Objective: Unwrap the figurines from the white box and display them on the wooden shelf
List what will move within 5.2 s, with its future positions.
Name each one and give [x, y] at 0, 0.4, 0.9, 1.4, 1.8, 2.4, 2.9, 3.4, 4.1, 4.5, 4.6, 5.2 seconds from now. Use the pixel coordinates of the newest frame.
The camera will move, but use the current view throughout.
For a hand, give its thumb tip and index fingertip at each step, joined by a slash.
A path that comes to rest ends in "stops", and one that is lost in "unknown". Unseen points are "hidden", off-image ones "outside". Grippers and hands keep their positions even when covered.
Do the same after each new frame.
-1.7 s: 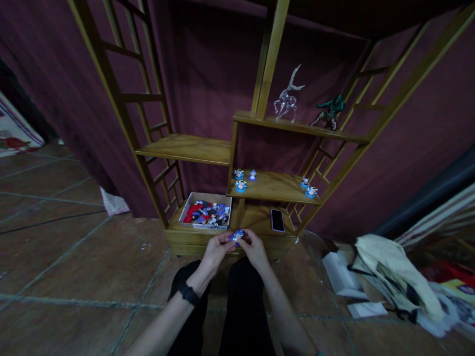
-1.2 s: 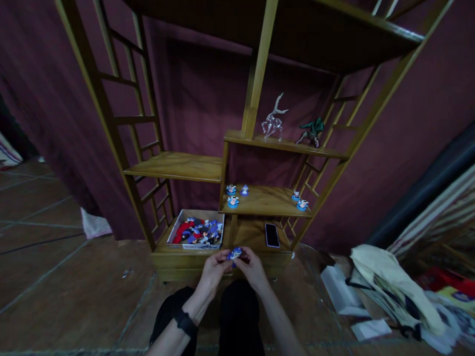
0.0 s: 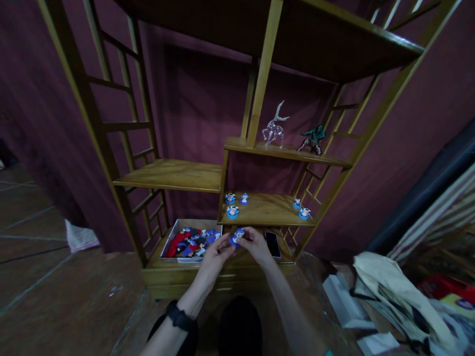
purple and white figurine on round base: [237, 236] [245, 236] [257, 215] [250, 211] stops
purple and white figurine: hidden hidden hidden hidden hidden hidden hidden hidden hidden hidden [195, 240] [208, 239]
left hand: [236, 247]/[232, 234] [248, 244]/[247, 235] [246, 241]/[243, 236] [229, 260]/[228, 257] [217, 273]/[215, 270] [188, 260]/[187, 258] [169, 240]/[166, 239] [160, 239]/[158, 234] stops
right hand: [237, 241]/[239, 233] [246, 241]/[246, 232] [257, 216]/[258, 211] [251, 213]/[251, 207] [249, 216]/[250, 207] [256, 226]/[258, 217] [207, 248]/[200, 246] [184, 247]/[178, 243] [206, 237]/[204, 236] [191, 245]/[192, 242] [193, 241]/[195, 239] [207, 240]/[209, 239]

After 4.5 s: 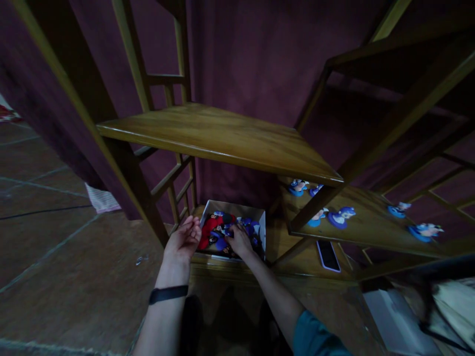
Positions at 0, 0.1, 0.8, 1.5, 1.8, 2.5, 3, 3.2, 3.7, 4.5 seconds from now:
purple and white figurine: hidden [234, 231] [257, 240] [260, 241] [260, 240] [258, 235] stops
round purple figurine base: hidden hidden hidden [219, 232] [230, 232] [247, 239] [249, 235] [251, 235] stops
right hand: [227, 237]/[228, 232] [231, 232]/[233, 229] [258, 242]/[258, 237] [260, 243]/[259, 237] [261, 242]/[260, 236] [262, 237]/[261, 229] stops

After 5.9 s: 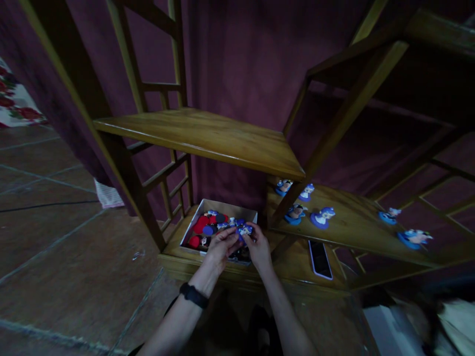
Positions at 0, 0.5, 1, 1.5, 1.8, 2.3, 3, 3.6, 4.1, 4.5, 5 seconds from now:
left hand: [239, 236]/[237, 229] [241, 238]/[239, 232] [239, 236]/[237, 231] [235, 235]/[234, 232] [234, 237]/[232, 232] [236, 236]/[233, 233] [241, 233]/[240, 228] [239, 236]/[238, 230] [242, 236]/[240, 225] [239, 233]/[237, 226] [241, 249]/[237, 238]
right hand: [245, 236]/[247, 224] [245, 238]/[243, 229] [247, 234]/[245, 232] [244, 235]/[243, 235] [245, 235]/[242, 233] [248, 235]/[245, 234] [247, 234]/[245, 228] [251, 233]/[247, 231] [252, 233]/[250, 229] [248, 232]/[246, 228] [249, 241]/[244, 235]

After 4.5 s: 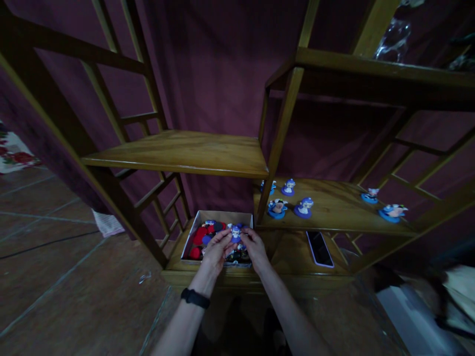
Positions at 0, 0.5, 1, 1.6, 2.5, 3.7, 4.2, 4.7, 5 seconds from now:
purple and white figurine: [235, 231] [233, 238] [249, 276] [301, 314] [342, 318] [338, 301] [247, 285] [320, 290] [343, 286]
round purple figurine base: [235, 239] [232, 247] [251, 292] [300, 338] [347, 338] [335, 317] [252, 302] [319, 312] [341, 309]
left hand: [232, 237]/[231, 231] [234, 251]/[230, 242] [258, 305]/[246, 277] outside/[294, 321] [355, 355]/[325, 313] [344, 327]/[321, 292] [240, 308]/[236, 288] [312, 304]/[305, 286] [333, 302]/[326, 281]
right hand: [242, 234]/[239, 231] [240, 242]/[237, 237] [258, 282]/[252, 274] [307, 326]/[292, 289] [380, 346]/[340, 304] [348, 322]/[341, 309] [269, 313]/[258, 281] [329, 309]/[320, 278] [353, 310]/[345, 277]

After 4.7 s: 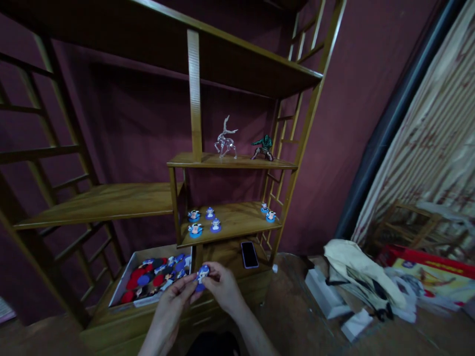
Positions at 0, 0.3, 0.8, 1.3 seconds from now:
purple and white figurine: [203, 274] [215, 267] [225, 262] [229, 254]
round purple figurine base: [200, 286] [212, 279] [222, 274] [226, 263]
left hand: [199, 284]/[198, 276] [209, 278]/[210, 269] [219, 272]/[219, 264] [222, 262]/[222, 256]
right hand: [204, 281]/[201, 266] [215, 276]/[213, 261] [224, 270]/[222, 256] [228, 259]/[225, 250]

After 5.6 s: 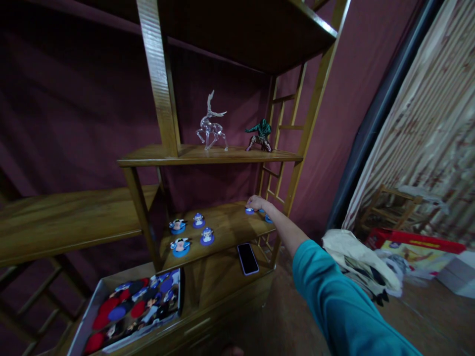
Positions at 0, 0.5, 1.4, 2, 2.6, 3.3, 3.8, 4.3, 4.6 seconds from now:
purple and white figurine: hidden hidden hidden hidden [151, 288] [150, 309] [144, 315] [153, 300] [154, 293]
round purple figurine base: hidden hidden hidden hidden hidden hidden hidden [113, 312] [138, 302]
right hand: [245, 210]/[247, 209] [246, 203]/[248, 204] [184, 352]/[179, 349] [159, 288]/[155, 286] [151, 291]/[153, 285] [147, 314]/[152, 310] [141, 316]/[144, 313] [147, 305]/[153, 298] [154, 294]/[158, 287]

